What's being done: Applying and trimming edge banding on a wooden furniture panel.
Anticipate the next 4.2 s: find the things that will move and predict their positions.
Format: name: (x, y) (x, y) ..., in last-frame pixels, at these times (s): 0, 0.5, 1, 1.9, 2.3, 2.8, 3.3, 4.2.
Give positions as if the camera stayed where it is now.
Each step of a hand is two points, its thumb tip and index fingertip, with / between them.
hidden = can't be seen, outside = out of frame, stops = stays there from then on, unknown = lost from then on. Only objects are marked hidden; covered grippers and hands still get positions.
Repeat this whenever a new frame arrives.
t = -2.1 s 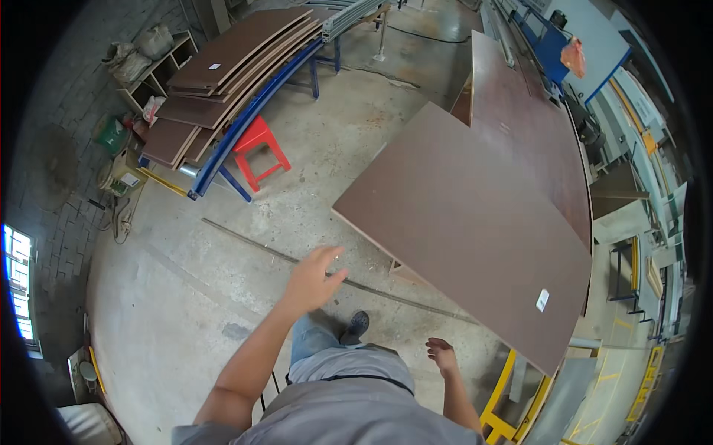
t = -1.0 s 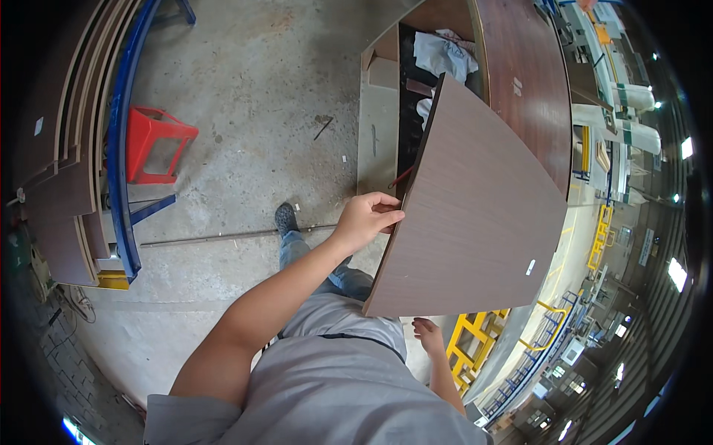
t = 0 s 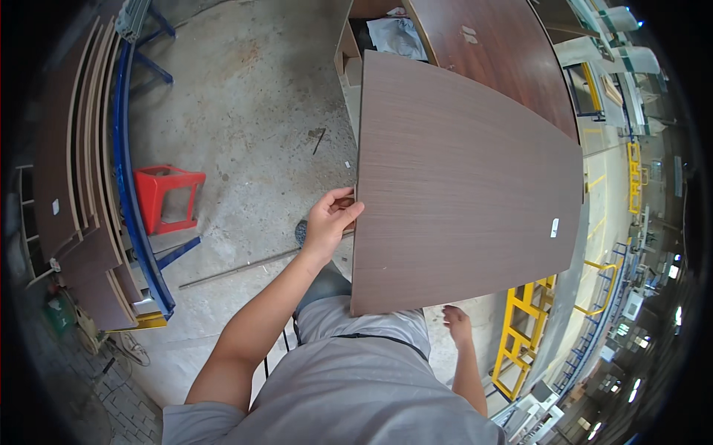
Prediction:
brown wooden panel with white label: (468, 184) (495, 197) (515, 200) (515, 199) (458, 180) (449, 188) (457, 193) (457, 193)
left hand: (359, 203)/(354, 190) (344, 221)/(322, 198) (408, 235)/(400, 207) (289, 301)/(286, 295) (322, 295)/(316, 283) (358, 292)/(352, 272) (360, 280)/(366, 270) (359, 292)/(359, 272)
right hand: (447, 311)/(445, 307) (555, 274)/(562, 273) (565, 234)/(572, 233) (561, 249)/(556, 245) (568, 254)/(568, 254) (462, 240)/(459, 230) (419, 236)/(412, 225) (416, 264)/(410, 254)

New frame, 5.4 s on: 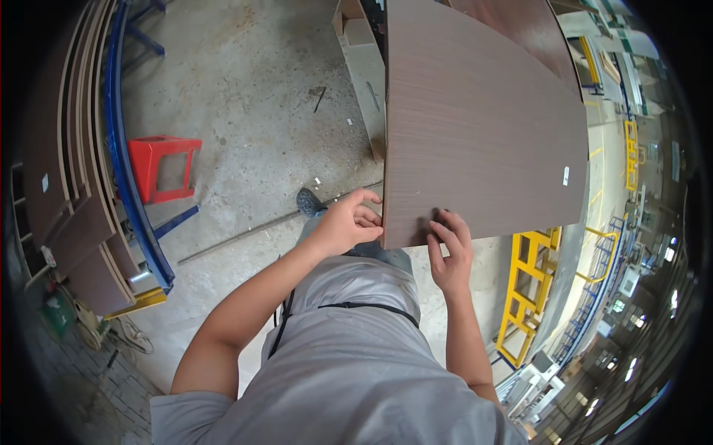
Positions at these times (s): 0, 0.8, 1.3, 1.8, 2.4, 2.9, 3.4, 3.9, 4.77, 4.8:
left hand: (378, 230)/(378, 203) (376, 211)/(377, 184) (350, 196)/(360, 176) (435, 164)/(448, 166) (460, 166)/(482, 175) (462, 170)/(483, 176) (458, 166)/(470, 176) (350, 6)/(356, 11) (362, 24)/(382, 28) (365, 29)/(394, 34)
right hand: (432, 237)/(434, 224) (376, 316)/(382, 309) (336, 272)/(344, 263) (369, 229)/(373, 220) (373, 226)/(378, 221) (382, 223)/(382, 219) (374, 228)/(378, 227) (379, 143)/(376, 141) (376, 151)/(370, 147) (376, 151)/(371, 146)

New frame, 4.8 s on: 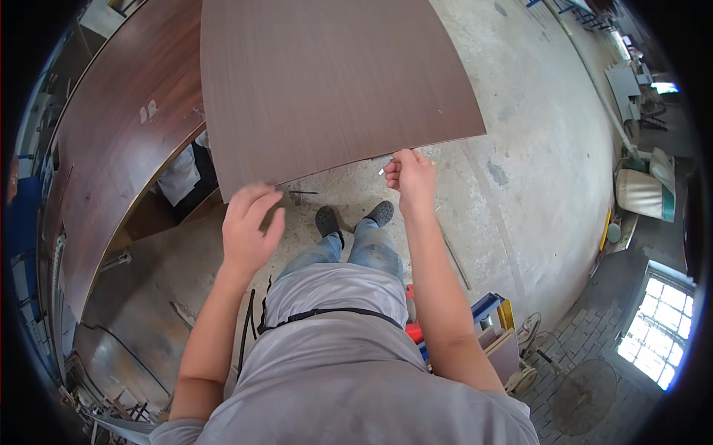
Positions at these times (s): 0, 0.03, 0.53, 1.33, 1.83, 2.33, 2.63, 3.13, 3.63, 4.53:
flat metal scraper blade: hidden hidden hidden (369, 164) (388, 164) (476, 199) (466, 197) hidden hidden hidden
left hand: (279, 210)/(278, 191) (288, 206)/(288, 180) (291, 165)/(315, 140) (287, 169)/(312, 140) (283, 168)/(310, 138) (282, 171)/(308, 139) (275, 171)/(299, 136) (267, 168)/(292, 135) (261, 173)/(284, 138) (263, 219)/(242, 193)
right hand: (398, 153)/(393, 158) (398, 152)/(393, 158) (383, 160)/(379, 167) (372, 163)/(366, 172) (383, 167)/(386, 174) (474, 209)/(475, 215) (459, 189)/(458, 186) (458, 136)/(453, 131) (454, 134)/(451, 133) (473, 126)/(461, 121)

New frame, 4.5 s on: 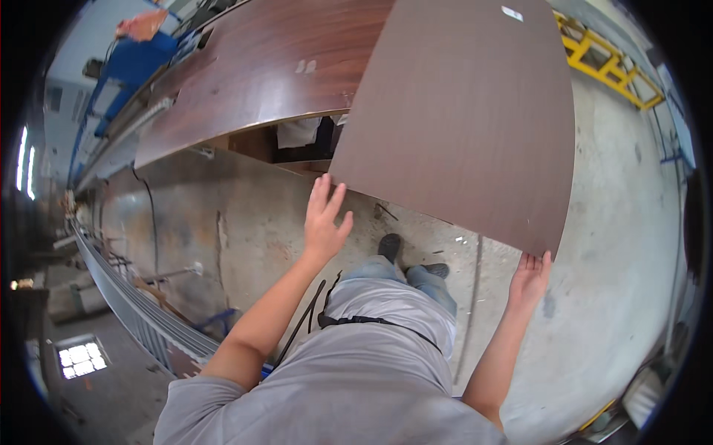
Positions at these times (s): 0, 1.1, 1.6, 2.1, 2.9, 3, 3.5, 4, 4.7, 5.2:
brown wooden panel with white label: (474, 122) (475, 94) (469, 97) (471, 92) (466, 91) (451, 90) (410, 97) (406, 92) (409, 91) (412, 89)
left hand: (348, 215)/(346, 186) (347, 182)/(345, 183) (348, 184)/(343, 180) (354, 187)/(348, 181) (357, 189)/(350, 189) (362, 192)/(353, 193) (360, 196)/(351, 195) (363, 198)/(352, 195) (361, 197)/(350, 195) (355, 194)/(342, 195)
right hand: (550, 255)/(543, 244) (561, 245)/(551, 235) (567, 246)/(557, 238) (569, 246)/(560, 238) (579, 234)/(593, 228) (538, 203)/(551, 184) (343, 173)/(340, 164) (349, 176)/(358, 164) stops

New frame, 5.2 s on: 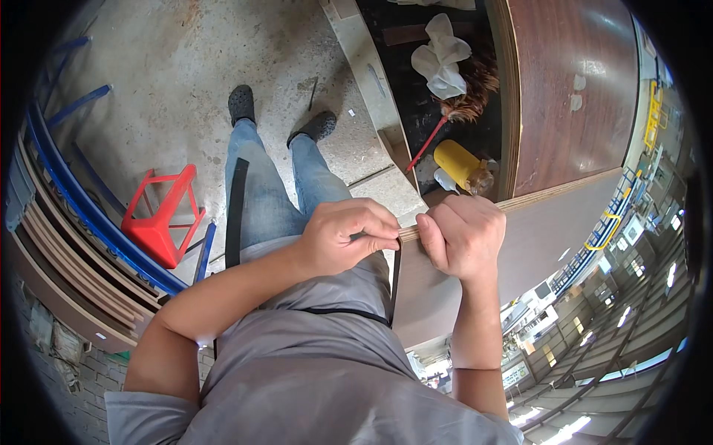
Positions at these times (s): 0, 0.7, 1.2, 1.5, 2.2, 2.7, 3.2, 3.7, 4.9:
brown wooden panel with white label: (524, 250) (522, 249) (517, 249) (519, 245) (518, 247) (503, 252) (519, 256) stops
thin brown edge banding strip: hidden (400, 250) (394, 246) (398, 245) (376, 281) (272, 351) (254, 351) (237, 350) hidden
left hand: (396, 246)/(388, 233) (389, 241)/(395, 236) (372, 244)/(373, 245) (377, 240)/(377, 238) (349, 269)/(346, 268) (242, 290)/(244, 291) (145, 222)/(140, 221) (202, 224)/(197, 217) unknown
right hand: (423, 215)/(443, 227) (425, 210)/(444, 223) (426, 206)/(447, 222) (425, 200)/(447, 221) (427, 189)/(442, 204) (443, 173)/(452, 177) (391, 315)/(394, 315) (327, 319)/(330, 316) unknown

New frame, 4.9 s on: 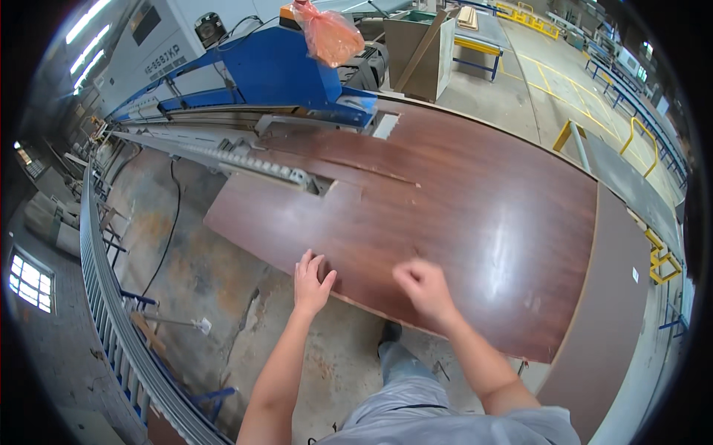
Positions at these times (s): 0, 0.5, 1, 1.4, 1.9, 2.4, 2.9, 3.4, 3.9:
flat metal scraper blade: hidden hidden hidden (406, 357) (440, 441) (491, 440) (518, 414) stops
left hand: (331, 272)/(320, 256) (330, 241)/(314, 219) (328, 240)/(315, 220) (396, 345)/(409, 338) (438, 423)/(440, 419) (480, 440)/(481, 438) (512, 411)/(513, 407) stops
right hand: (399, 275)/(399, 272) (375, 107)/(385, 116) (387, 218)/(387, 220) (402, 379)/(410, 372) outside outside/(499, 444) (523, 419)/(524, 417) stops

